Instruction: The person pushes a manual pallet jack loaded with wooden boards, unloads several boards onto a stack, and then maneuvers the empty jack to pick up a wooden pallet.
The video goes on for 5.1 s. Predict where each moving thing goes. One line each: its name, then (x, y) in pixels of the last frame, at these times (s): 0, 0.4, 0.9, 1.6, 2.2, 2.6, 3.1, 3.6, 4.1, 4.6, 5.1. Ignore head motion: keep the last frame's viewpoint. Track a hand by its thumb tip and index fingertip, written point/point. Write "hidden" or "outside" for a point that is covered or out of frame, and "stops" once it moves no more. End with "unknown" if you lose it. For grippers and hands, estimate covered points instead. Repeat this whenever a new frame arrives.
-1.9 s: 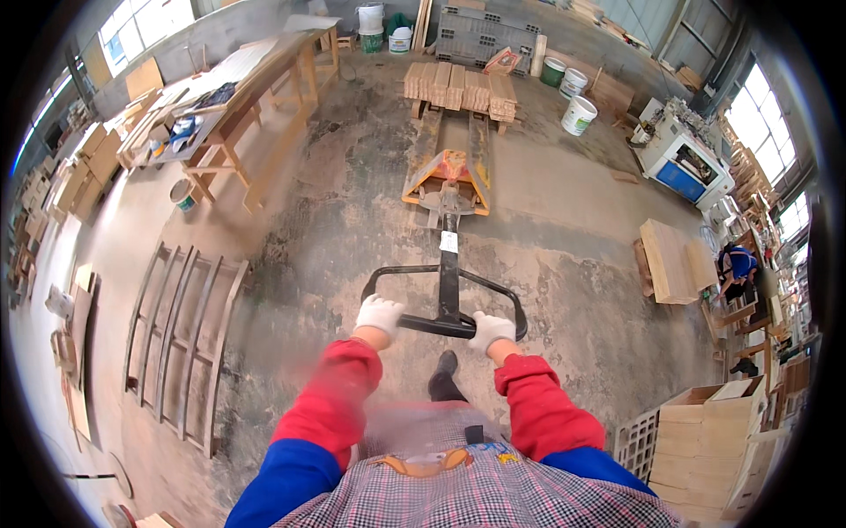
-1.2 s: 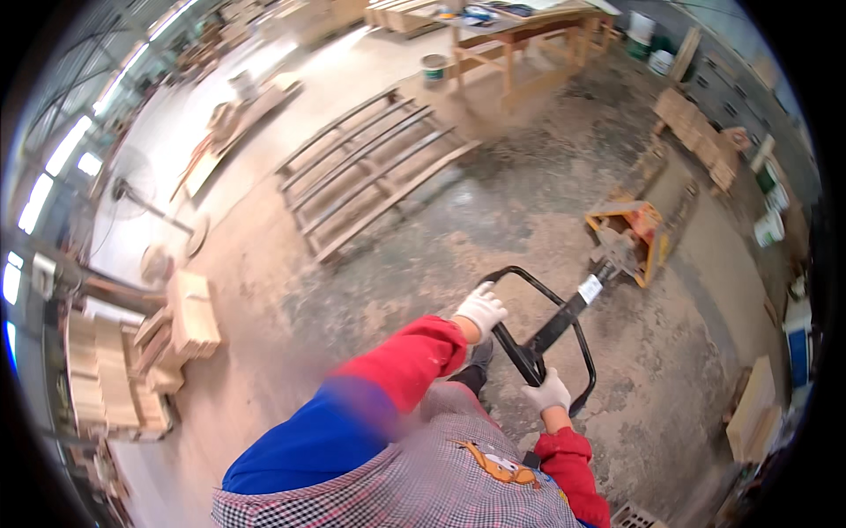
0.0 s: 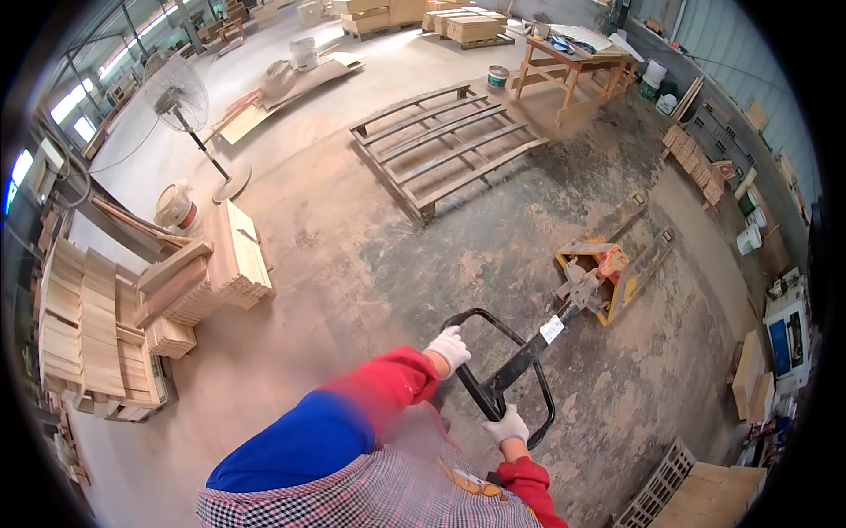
orange manual pallet jack: (600, 275) (552, 320) (440, 396) (272, 520) (273, 489) (289, 511) (256, 510) outside outside (633, 483) (671, 435)
left hand: (453, 363)/(457, 363) (415, 417)/(419, 416) (315, 452)/(324, 451) outside outside (174, 516)/(167, 517) (299, 507)/(282, 495) outside outside (701, 516)/(705, 506) (736, 463)/(740, 457)
right hand: (485, 424)/(505, 415) (450, 474)/(473, 465) (355, 514)/(380, 509) outside unknown

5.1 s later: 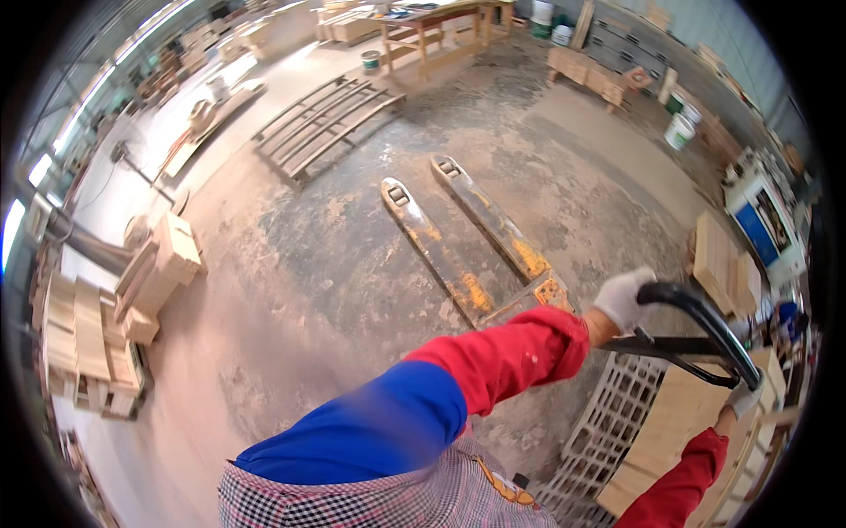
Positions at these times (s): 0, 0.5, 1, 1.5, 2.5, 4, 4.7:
orange manual pallet jack: (529, 293) (557, 223) (555, 146) (505, 104) (428, 40) (377, 49) (367, 84)
left hand: (650, 301)/(649, 288) (682, 250)/(682, 240) (627, 130)/(623, 123) (589, 95)/(585, 87) (390, 78)/(376, 84) (305, 91)/(302, 93) (420, 150)/(416, 150)
right hand: (751, 373)/(757, 365) (737, 221)/(739, 224) (652, 94)/(654, 93) (558, 39)/(560, 37) (463, 25)/(465, 18) (416, 39)/(414, 33) (463, 120)/(466, 122)

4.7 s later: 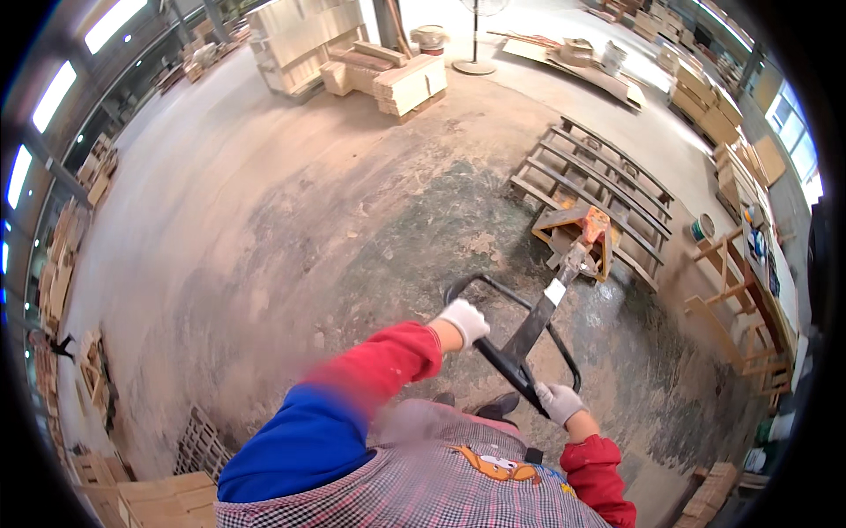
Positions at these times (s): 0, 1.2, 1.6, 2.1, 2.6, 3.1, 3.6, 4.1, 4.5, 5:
orange manual pallet jack: (584, 235) (584, 236) (600, 237) (594, 240) (601, 241) (604, 239) (604, 241) (604, 243) (620, 253) (617, 251)
left hand: (468, 340)/(472, 334) (455, 415)/(457, 413) (444, 419)/(449, 414) (448, 421)/(452, 415) (448, 415)/(450, 403) (438, 422)/(440, 413) (440, 419)/(440, 409) (432, 409)/(436, 406) (479, 373)/(486, 370) (456, 403)/(465, 392)
right hand: (531, 396)/(541, 399) (497, 457)/(505, 450) (493, 460)/(501, 455) (497, 463)/(509, 457) (502, 459)/(511, 454) (488, 462)/(495, 455) (493, 461)/(498, 453) (485, 458)/(490, 450) (543, 440)/(557, 432) (522, 461)/(522, 450)

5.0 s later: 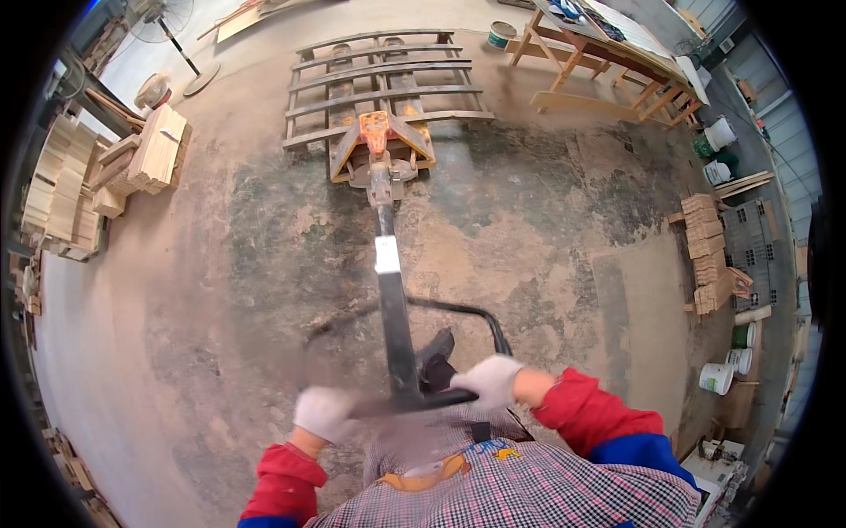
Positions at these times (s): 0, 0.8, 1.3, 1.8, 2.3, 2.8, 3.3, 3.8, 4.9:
orange manual pallet jack: (378, 141) (370, 140) (377, 136) (377, 137) (372, 138) (374, 136) (384, 136) (371, 153) (276, 320)
gray slatted wooden pallet: (383, 82) (383, 82) (383, 82) (383, 82) (383, 82) (383, 82) (383, 82) (372, 101) (235, 258)
left hand: (363, 414)/(359, 399) (364, 392)/(360, 391) (388, 417)/(385, 409) (394, 421)/(392, 414) (389, 419)/(383, 415) (380, 387)/(370, 384) (387, 415)/(382, 401) (390, 422)/(381, 407) (291, 482)/(296, 466)
right hand: (473, 403)/(465, 391) (487, 392)/(471, 374) (479, 408)/(470, 395) (477, 413)/(472, 399) (480, 410)/(480, 394) (508, 374)/(501, 352) (497, 393)/(488, 380) (466, 392)/(466, 389) (370, 489)/(369, 488)

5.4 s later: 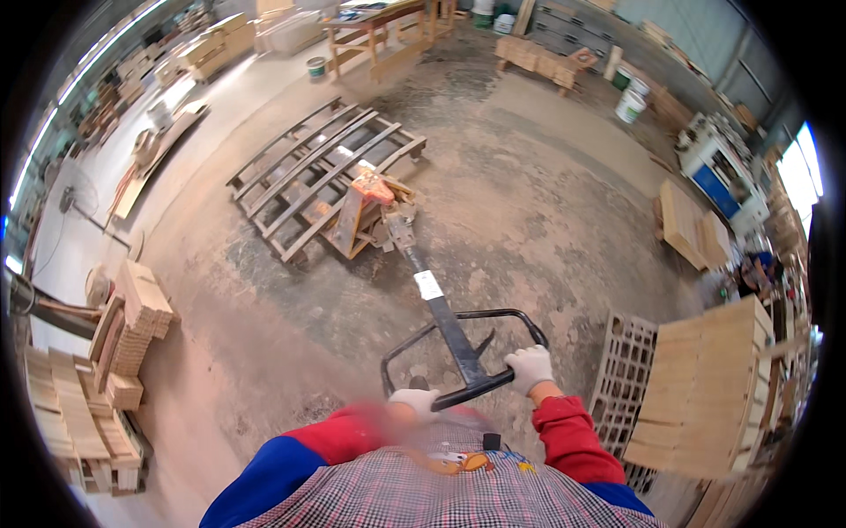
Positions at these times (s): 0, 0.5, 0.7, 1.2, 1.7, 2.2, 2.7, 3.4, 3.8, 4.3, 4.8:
orange manual pallet jack: (373, 205) (314, 319) (286, 363) (237, 475) outside hidden hidden hidden hidden hidden (88, 470)
gray slatted wooden pallet: (321, 172) (284, 224) (262, 248) (223, 329) (210, 405) (185, 467) (199, 477) (196, 488) (192, 446) (185, 399) (183, 341)
left hand: (444, 408)/(438, 396) (347, 491)/(344, 484) (322, 520)/(321, 513) outside outside unknown
right hand: (518, 364)/(517, 362) (425, 485)/(425, 481) (394, 525)/(395, 521) outside outside unknown

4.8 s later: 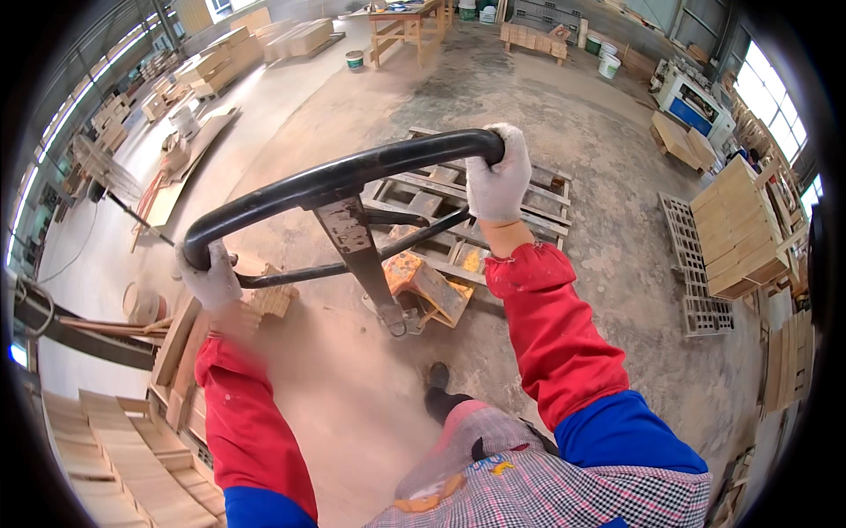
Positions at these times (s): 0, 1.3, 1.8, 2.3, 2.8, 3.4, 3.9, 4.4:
orange manual pallet jack: (416, 284) (415, 90) (483, 79) (513, 75) (517, 62) (546, 48) (548, 46) (536, 37)
gray slatted wooden pallet: (463, 205) (442, 56) (497, 51) (516, 44) (519, 38) (550, 30) (552, 28) (538, 23)
left hand: (213, 233)/(198, 233) (410, 36)/(409, 36) (470, 32)/(468, 32) (510, 43)/(507, 39) (520, 43)/(516, 39) (502, 38)/(497, 33) (508, 40)/(506, 35) (523, 38)/(520, 38)
right hand: (472, 145)/(486, 131) (462, 79)/(479, 62) (558, 75)/(570, 70) (624, 83)/(629, 82) (624, 74)/(628, 71) (602, 57)/(609, 55) (605, 58)/(612, 54) (611, 55)/(614, 54)

